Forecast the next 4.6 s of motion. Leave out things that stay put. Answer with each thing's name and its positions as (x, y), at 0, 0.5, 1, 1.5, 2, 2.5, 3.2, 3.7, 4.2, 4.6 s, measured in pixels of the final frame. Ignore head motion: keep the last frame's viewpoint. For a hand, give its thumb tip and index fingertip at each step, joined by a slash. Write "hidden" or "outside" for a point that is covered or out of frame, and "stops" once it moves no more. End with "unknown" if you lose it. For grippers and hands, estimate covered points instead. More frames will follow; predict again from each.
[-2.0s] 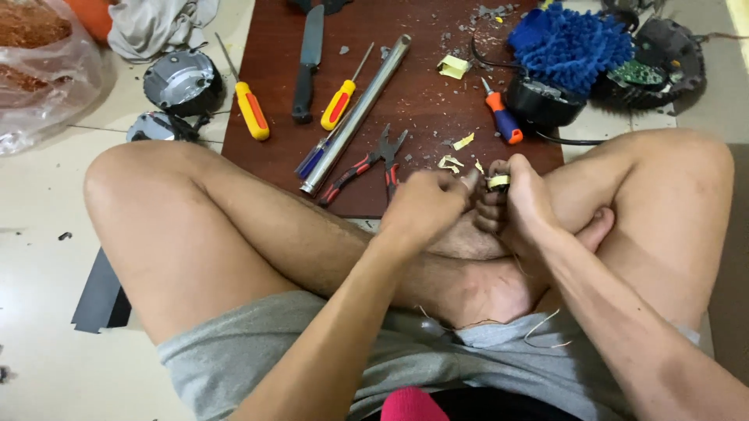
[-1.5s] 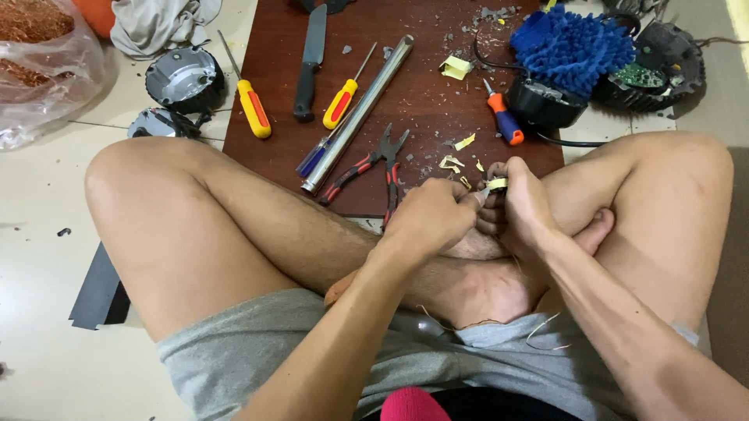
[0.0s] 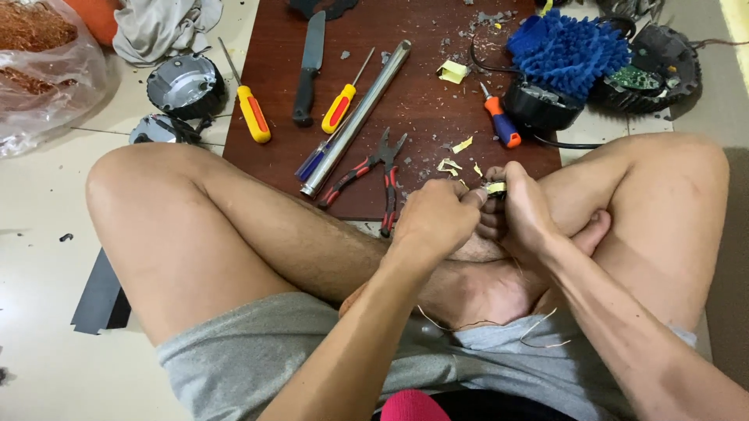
wooden-handled knife: (419, 246) (429, 237) (420, 213) (441, 210) (436, 205) (434, 209) (444, 229) (430, 228) (434, 237) (424, 233)
small transformer with yellow tape and copper wire: (495, 189) (498, 190) (513, 175) (494, 173) (471, 172) (476, 177) (449, 160) (428, 147) (447, 158) (452, 165)
left hand: (473, 201)/(473, 211) (476, 197)/(479, 213) (464, 178)/(455, 184) (495, 190)/(482, 165) (471, 188)/(466, 160) (475, 191)/(471, 166) (449, 157)/(451, 170) (421, 146)/(430, 164) (444, 156)/(433, 178) (450, 167)/(446, 165)
right hand: (494, 169)/(486, 180) (496, 174)/(476, 184) (515, 157)/(508, 172) (500, 135)/(474, 160) (481, 165)/(486, 166) (495, 174)/(484, 188) (485, 161)/(480, 163) (513, 165)/(509, 162) (462, 174)/(456, 149) (472, 179)/(471, 167)

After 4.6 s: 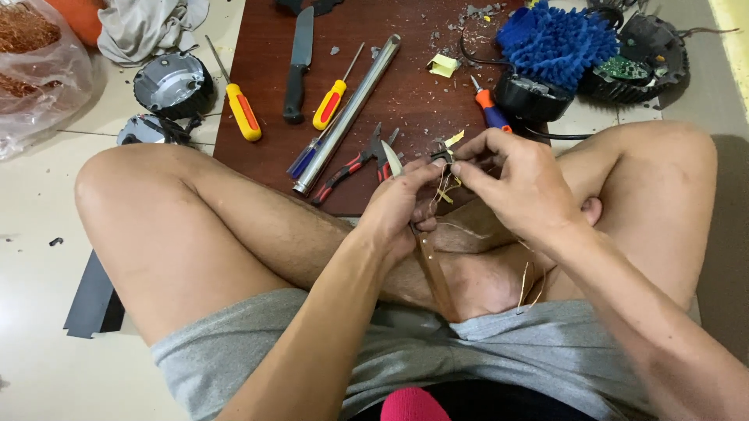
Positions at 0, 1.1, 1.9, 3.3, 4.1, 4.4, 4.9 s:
wooden-handled knife: (417, 227) (420, 235) (442, 234) (421, 243) (427, 241) (409, 248) (397, 222)
small transformer with yellow tape and copper wire: (442, 158) (500, 157) (503, 175) (499, 188) (503, 190) (494, 194) (501, 193)
left hand: (440, 160)/(437, 159) (452, 140)/(427, 167) (492, 194)/(488, 211) (478, 197)/(477, 211) (484, 201)/(483, 221) (475, 199)/(459, 213) (476, 196)/(468, 199)
right hand: (462, 172)/(461, 160) (497, 159)/(489, 143) (519, 161)/(500, 169) (490, 167)/(492, 188) (492, 167)/(495, 192) (488, 172)/(487, 196) (486, 170)/(494, 195)

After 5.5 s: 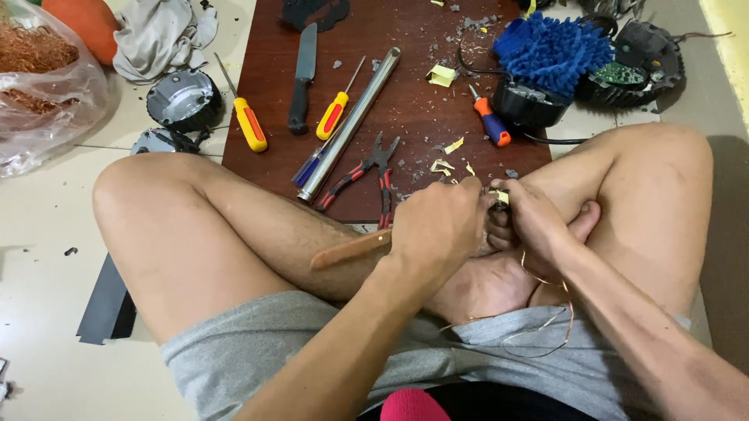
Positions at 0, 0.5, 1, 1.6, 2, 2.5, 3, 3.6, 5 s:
wooden-handled knife: (405, 232) (407, 202) (433, 181) (435, 193) (437, 191) (438, 185) (436, 240) (454, 239) (459, 232)
small transformer with yellow tape and copper wire: (500, 200) (502, 193) (517, 170) (495, 185) (496, 183) (495, 168) (480, 191) (463, 178) (470, 182)
left hand: (478, 203)/(469, 208) (481, 192)/(481, 194) (506, 188)/(506, 161) (487, 187)/(482, 192) (488, 181)/(481, 184) (486, 158)/(482, 171) (480, 176)/(474, 187) (460, 164)/(460, 180) (470, 161)/(469, 171)
right hand: (487, 181)/(481, 203) (487, 184)/(500, 202) (512, 158)/(520, 178) (517, 186)/(505, 169) (519, 191)/(511, 172) (511, 179)/(510, 169) (494, 195)/(495, 187) (470, 206)/(476, 192) (523, 157)/(516, 160)

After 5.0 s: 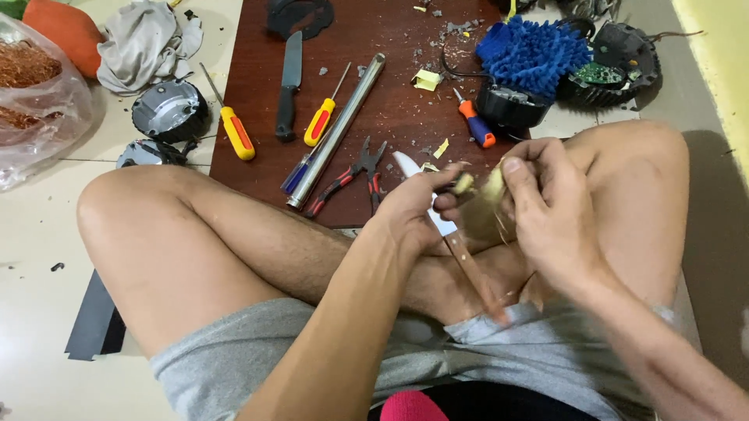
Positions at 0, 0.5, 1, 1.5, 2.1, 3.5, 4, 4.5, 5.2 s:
wooden-handled knife: (451, 234) (431, 230) (420, 211) (427, 221) (422, 221) (424, 223) (422, 221) (418, 222) (435, 224)
small transformer with yellow tape and copper wire: (460, 184) (429, 174) (479, 157) (471, 166) (472, 179) (481, 180) (478, 180) (486, 181) (488, 192)
left hand: (460, 163)/(460, 172) (421, 159)/(423, 163) (474, 153)/(464, 158) (471, 159)/(469, 173) (469, 175)/(467, 189) (475, 185)/(475, 187) (473, 175)/(477, 174) (481, 180)/(475, 168) (472, 193)/(475, 195)
right hand: (511, 158)/(504, 162) (521, 136)/(513, 133) (480, 168)/(480, 155) (485, 176)/(483, 163) (487, 174)/(483, 176) (488, 158)/(490, 164) (495, 164)/(487, 167) (485, 174)/(482, 182) (484, 182)/(481, 192)

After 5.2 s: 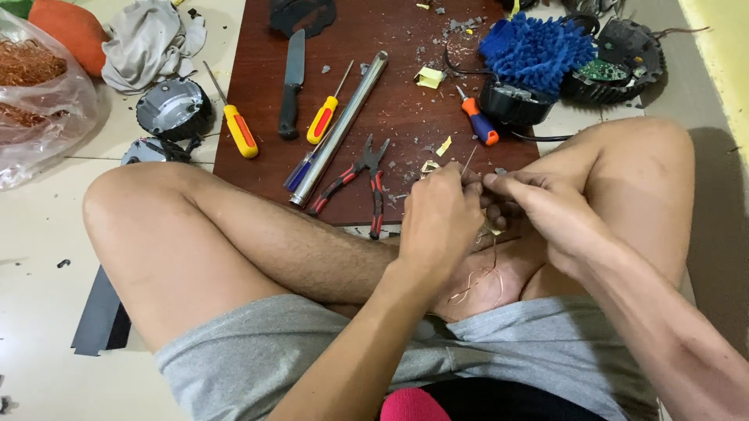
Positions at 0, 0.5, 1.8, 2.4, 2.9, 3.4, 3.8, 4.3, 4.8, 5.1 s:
wooden-handled knife: (435, 222) (436, 225) (420, 239) (413, 244) (415, 241) (415, 234) (394, 236) (395, 239) (410, 235) (409, 239)
small transformer with yellow tape and copper wire: (488, 191) (487, 196) (471, 196) (470, 204) (472, 207) (444, 187) (410, 185) (420, 186) (443, 186) (464, 185)
left hand: (472, 191)/(475, 194) (473, 194)/(474, 198) (456, 191)/(457, 197) (462, 203)/(457, 197) (472, 207)/(466, 196) (454, 193)/(455, 183) (417, 186)/(418, 176) (425, 185)/(427, 185) (451, 187)/(447, 177) (465, 180)/(458, 179)
right hand: (484, 180)/(481, 191) (486, 190)/(483, 198) (478, 202)/(481, 193) (488, 205)/(477, 202) (485, 216)/(477, 206) (512, 181)/(508, 179) (577, 158)/(572, 154) (594, 143)/(576, 140) (470, 173)/(477, 177) (459, 201)/(460, 211)

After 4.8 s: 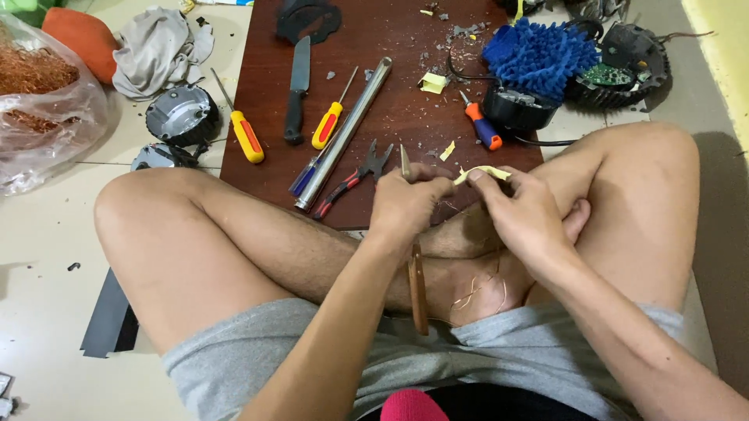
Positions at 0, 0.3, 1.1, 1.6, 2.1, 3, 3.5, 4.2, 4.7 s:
wooden-handled knife: (413, 237) (412, 241) (355, 190) (350, 199) (374, 177) (372, 193) (375, 189) stops
small transformer with yellow tape and copper wire: (446, 188) (467, 188) (351, 140) (346, 164) (425, 171) (426, 200) (415, 189) (440, 187) (438, 189)
left hand: (454, 189)/(450, 179) (468, 183)/(460, 182) (347, 135)/(350, 141) (347, 153)/(341, 165) (433, 174)/(420, 166) (412, 189)/(427, 200) (402, 182)/(412, 189) (439, 184)/(434, 190) (428, 184)/(429, 193)
right hand: (473, 176)/(479, 180) (462, 203)/(463, 213) (617, 48)/(610, 57) (449, 180)/(463, 180) (447, 170)/(438, 182) (481, 171)/(483, 182) (461, 161)/(470, 127) (445, 201)/(451, 188) (445, 185)/(439, 188)

